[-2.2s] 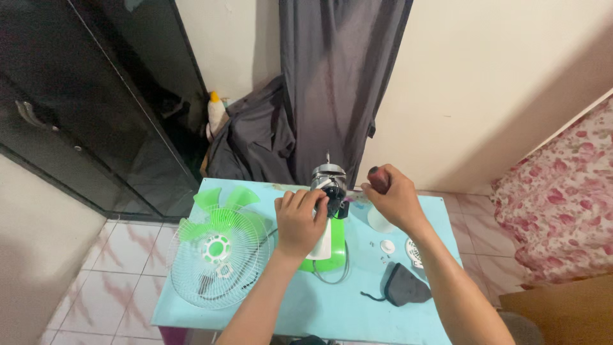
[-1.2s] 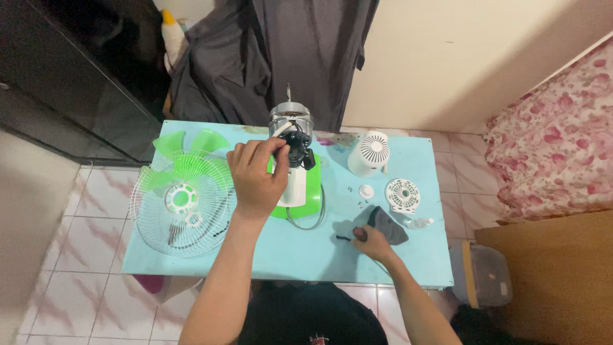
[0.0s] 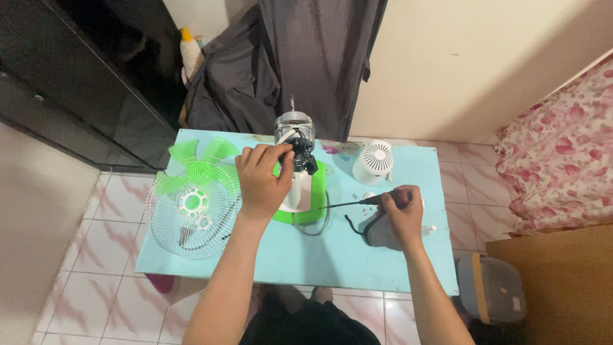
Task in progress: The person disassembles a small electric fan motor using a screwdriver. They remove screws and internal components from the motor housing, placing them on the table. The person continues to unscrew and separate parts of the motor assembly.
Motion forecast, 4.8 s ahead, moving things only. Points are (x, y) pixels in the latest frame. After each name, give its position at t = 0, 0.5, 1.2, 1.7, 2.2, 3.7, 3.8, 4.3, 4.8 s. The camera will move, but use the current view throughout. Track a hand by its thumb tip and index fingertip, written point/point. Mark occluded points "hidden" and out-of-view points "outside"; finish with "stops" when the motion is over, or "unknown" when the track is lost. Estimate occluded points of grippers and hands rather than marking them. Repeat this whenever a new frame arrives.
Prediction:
screwdriver with dark red handle: (374, 200) (351, 224) (323, 233) stops
fan with exposed motor and green base: (296, 147) (296, 145) (278, 155) stops
left hand: (292, 154)/(291, 148) (297, 154)/(295, 146) (321, 263)/(326, 238) (396, 317)/(412, 293) outside (398, 315)/(401, 304) (395, 314)/(398, 303) (387, 311)/(390, 301) (403, 324)/(407, 312)
right hand: (384, 197)/(395, 192) (353, 244)/(361, 241) (363, 263)/(374, 250) outside outside (403, 319)/(408, 312) (399, 317)/(404, 307) (399, 312)/(396, 310) (409, 319)/(411, 316)

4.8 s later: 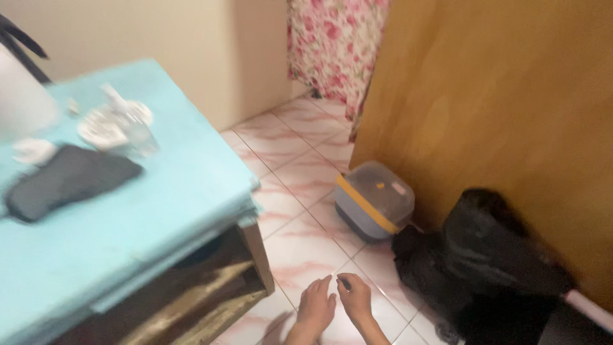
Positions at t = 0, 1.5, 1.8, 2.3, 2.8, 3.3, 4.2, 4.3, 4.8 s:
small metal screw: (337, 278) hidden outside hidden hidden hidden hidden hidden hidden

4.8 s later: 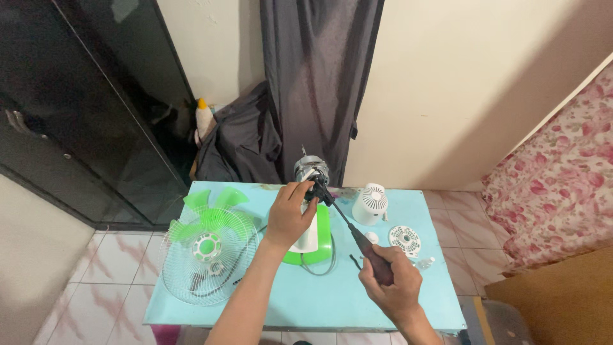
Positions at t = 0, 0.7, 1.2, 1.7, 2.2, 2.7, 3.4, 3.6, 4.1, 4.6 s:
screwdriver with dark red handle: (363, 243) (358, 244) (346, 240) (349, 236) (345, 234) (342, 210) (338, 206) (344, 213) (348, 211) (341, 208)
fan with exposed motor and green base: (312, 184) (312, 184) (310, 181) (310, 182) (311, 182) (306, 168) (304, 166) (304, 163) (309, 160) (309, 161)
left hand: (315, 201)/(311, 184) (314, 201)/(311, 183) (313, 198)/(309, 181) (309, 201)/(302, 179) (317, 214)/(306, 203) (316, 198)/(306, 192) (306, 196)/(292, 177) (295, 178)/(283, 156) (316, 176)/(309, 154) (315, 177)/(309, 154)
right hand: (365, 260)/(377, 247) (361, 264)/(370, 249) (349, 268)/(352, 252) (349, 265)/(358, 251) (342, 267)/(361, 252) (341, 249)/(359, 235) (346, 243)/(364, 230) (354, 247)/(375, 235) (349, 238)/(371, 230) (341, 232)/(362, 223)

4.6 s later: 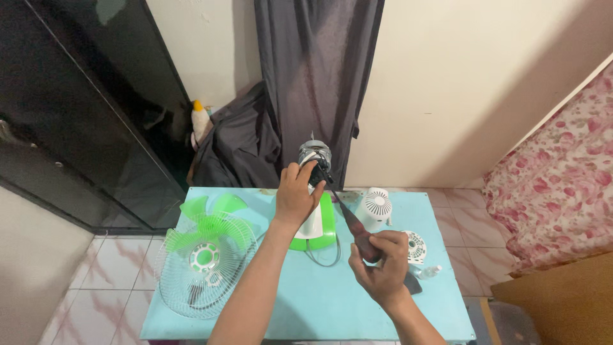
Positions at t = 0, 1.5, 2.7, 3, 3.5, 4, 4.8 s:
screwdriver with dark red handle: (355, 227) (328, 225) (335, 229) (334, 226) (339, 223) (340, 230) (369, 233)
right hand: (352, 246)/(375, 238) (337, 262)/(330, 261) (327, 256)/(334, 257) (331, 256)/(336, 254) (354, 254)/(346, 253) (338, 256)/(342, 254) (371, 252)/(392, 251)

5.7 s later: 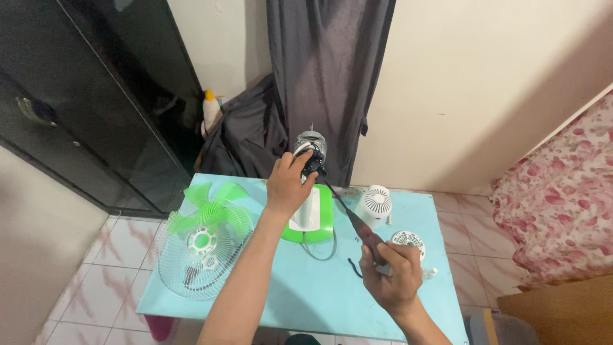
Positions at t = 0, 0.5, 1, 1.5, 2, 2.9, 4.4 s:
screwdriver with dark red handle: (360, 227) (352, 223) (344, 222) (330, 223) (332, 220) (342, 217) (374, 215)
left hand: (315, 176)/(311, 152) (315, 176)/(311, 152) (316, 176)/(310, 151) (315, 174)/(310, 154) (315, 172)/(309, 152) (314, 153)/(308, 152) (352, 262)/(351, 260)
right hand: (366, 248)/(384, 246) (352, 239)/(369, 240) (337, 240)/(360, 238) (320, 249)/(336, 242) (334, 250)/(327, 243) (353, 250)/(343, 246) (395, 246)/(393, 241)

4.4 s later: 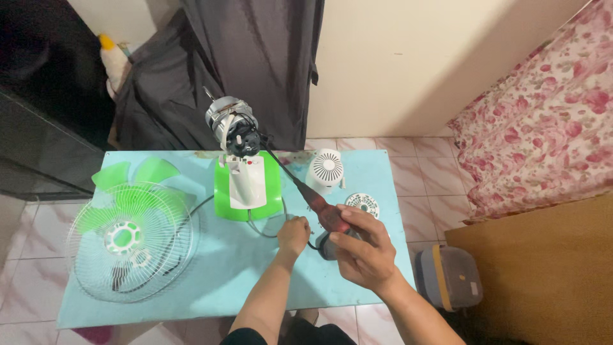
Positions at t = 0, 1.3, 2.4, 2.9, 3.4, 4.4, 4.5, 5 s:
screwdriver with dark red handle: (312, 199) (274, 220) (244, 226) (244, 229) (246, 228) (247, 220) (247, 224) (241, 219)
fan with exposed motor and green base: (237, 133) (225, 127) (220, 132) (219, 132) (218, 133) (214, 129) (212, 129) (217, 126)
left hand: (308, 228)/(306, 226) (240, 146)/(224, 126) (231, 150)/(217, 126) (231, 151)/(215, 128) (230, 151)/(216, 128) (226, 154)/(230, 140) (225, 155)/(229, 141) (234, 149)/(232, 138)
right hand: (340, 235)/(334, 235) (280, 255)/(291, 247) (251, 267)/(242, 265) (244, 264)/(239, 267) (250, 260)/(242, 260) (250, 261)/(246, 258) (237, 265)/(244, 257) (251, 259)/(245, 261)

